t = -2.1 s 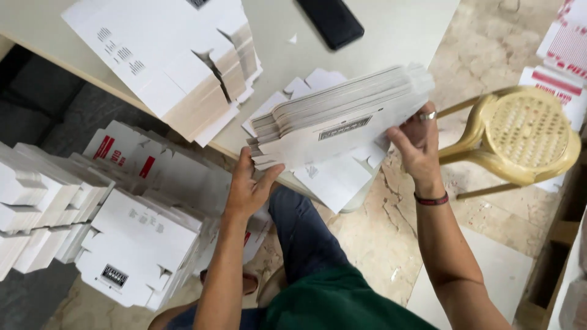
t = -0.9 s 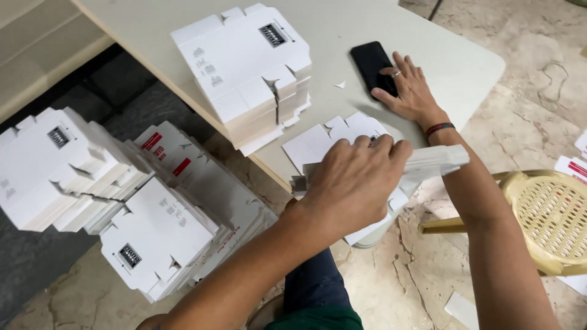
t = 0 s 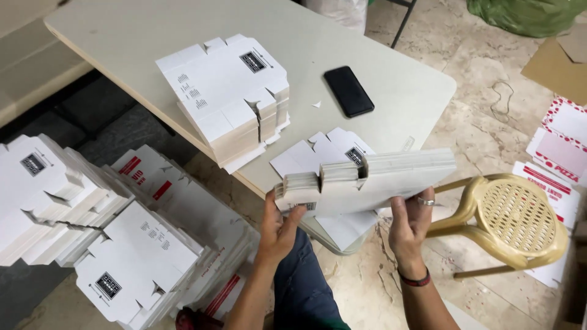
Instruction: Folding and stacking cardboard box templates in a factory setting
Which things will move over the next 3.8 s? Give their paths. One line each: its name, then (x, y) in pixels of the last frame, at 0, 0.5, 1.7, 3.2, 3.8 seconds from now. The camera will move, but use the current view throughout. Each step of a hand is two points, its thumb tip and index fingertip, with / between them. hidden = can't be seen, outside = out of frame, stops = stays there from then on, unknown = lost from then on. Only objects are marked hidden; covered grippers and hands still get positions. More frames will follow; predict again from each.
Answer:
stack of white box templates: (362, 183) (360, 189) (128, 252) (127, 260) (130, 260)
left hand: (302, 209)/(291, 185) (297, 214)/(275, 186) (112, 287)/(96, 283) (136, 312)/(115, 315) (138, 319)/(118, 324)
right hand: (398, 198)/(420, 169) (396, 209)/(416, 185) (148, 221)/(153, 211) (197, 261)/(203, 248) (197, 259)/(210, 252)

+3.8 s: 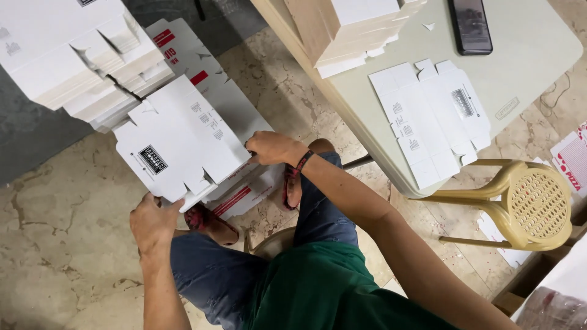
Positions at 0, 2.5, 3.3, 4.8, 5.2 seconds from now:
thick stack of white box templates: hidden (443, 35) (441, 124) (473, 117) (460, 117)
left hand: (181, 202)/(159, 200) (365, 98)/(376, 71) (437, 86)/(415, 55) (414, 115)/(404, 91) (411, 117)/(401, 94)
right hand: (248, 161)/(263, 157) (560, 0)/outside (513, 142)/(498, 141) outside (480, 109)/(510, 86)

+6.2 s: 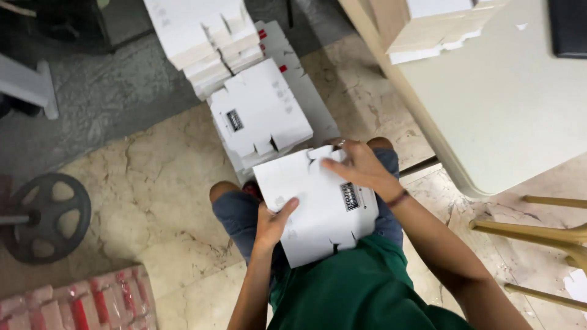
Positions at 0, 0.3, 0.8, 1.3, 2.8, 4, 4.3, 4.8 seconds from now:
thick stack of white box templates: (316, 204) (268, 232) (272, 246) (274, 247) (262, 242) (257, 253) (253, 251) (254, 249)
left hand: (298, 195)/(294, 195) (257, 224)/(240, 223) (228, 203)/(240, 213) (206, 220)/(230, 234) (212, 210)/(224, 237) (177, 255)/(210, 267) stops
right hand: (325, 159)/(339, 149) (259, 200)/(275, 186) (255, 228)/(266, 206) (250, 245)/(263, 217) (250, 235)/(256, 211) (288, 231)/(266, 219) (279, 252)/(261, 239) (281, 236)/(262, 227)

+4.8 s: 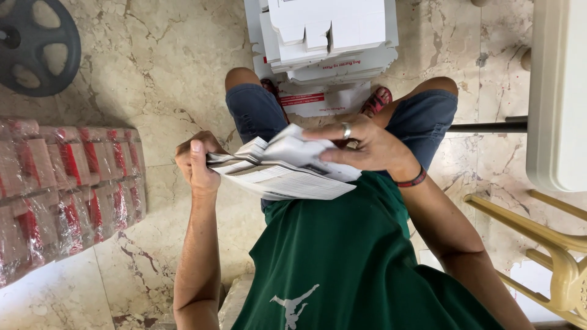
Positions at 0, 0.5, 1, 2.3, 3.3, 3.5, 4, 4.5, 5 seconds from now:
left hand: (195, 142)/(224, 164) (199, 138)/(225, 161) (199, 139)/(223, 161) (203, 136)/(227, 158) stops
right hand: (323, 164)/(307, 147) (319, 181)/(305, 158) (322, 162)/(306, 141) (310, 184)/(296, 164) (307, 190)/(294, 160) (310, 189)/(298, 161) (308, 186)/(296, 161) (312, 161)/(290, 159) (301, 182)/(289, 156)

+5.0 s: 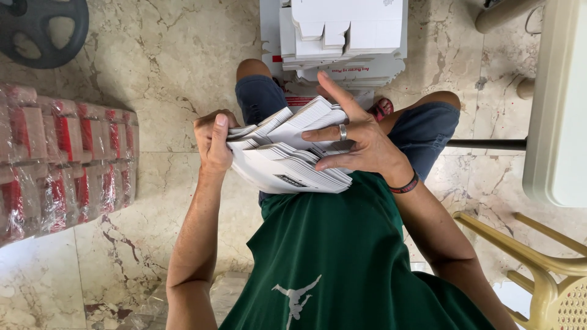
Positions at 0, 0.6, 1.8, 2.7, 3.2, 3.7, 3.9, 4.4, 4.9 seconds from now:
thick stack of white box templates: (288, 151) (288, 152) (287, 154) (287, 151) (285, 154) (279, 160) (276, 160) stops
right hand: (312, 167)/(304, 139) (307, 173)/(299, 139) (308, 178)/(300, 146) (307, 174)/(299, 143) (306, 150)/(297, 140) (304, 158)/(290, 138) (296, 168)/(287, 136) (300, 162)/(291, 136) (301, 164)/(290, 139)

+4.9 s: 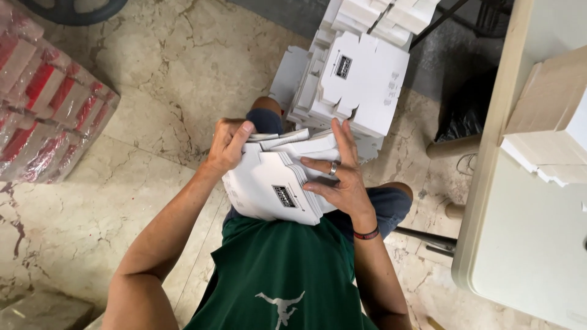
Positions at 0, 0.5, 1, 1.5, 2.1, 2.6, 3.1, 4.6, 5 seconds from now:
thick stack of white box templates: (278, 179) (278, 177) (278, 175) (287, 176) (304, 182) (282, 161) (579, 218) (586, 216) (407, 81)
small bunch of white box templates: hidden hidden hidden hidden hidden (513, 233) (452, 266) stops
left hand: (247, 121)/(244, 148) (241, 121)/(248, 144) (250, 121)/(244, 146) (274, 140)/(280, 143) (263, 156)/(263, 151) (255, 140)/(254, 134) (471, 164)/(483, 147) (532, 133)/(579, 113) (381, 13)/(394, 32)
right hand: (301, 184)/(302, 160) (299, 184)/(300, 162) (307, 172)/(294, 170) (296, 195)/(307, 197) (327, 231)/(314, 222) (577, 264)/(572, 267) outside (523, 286)/(539, 301) (373, 140)/(364, 147)

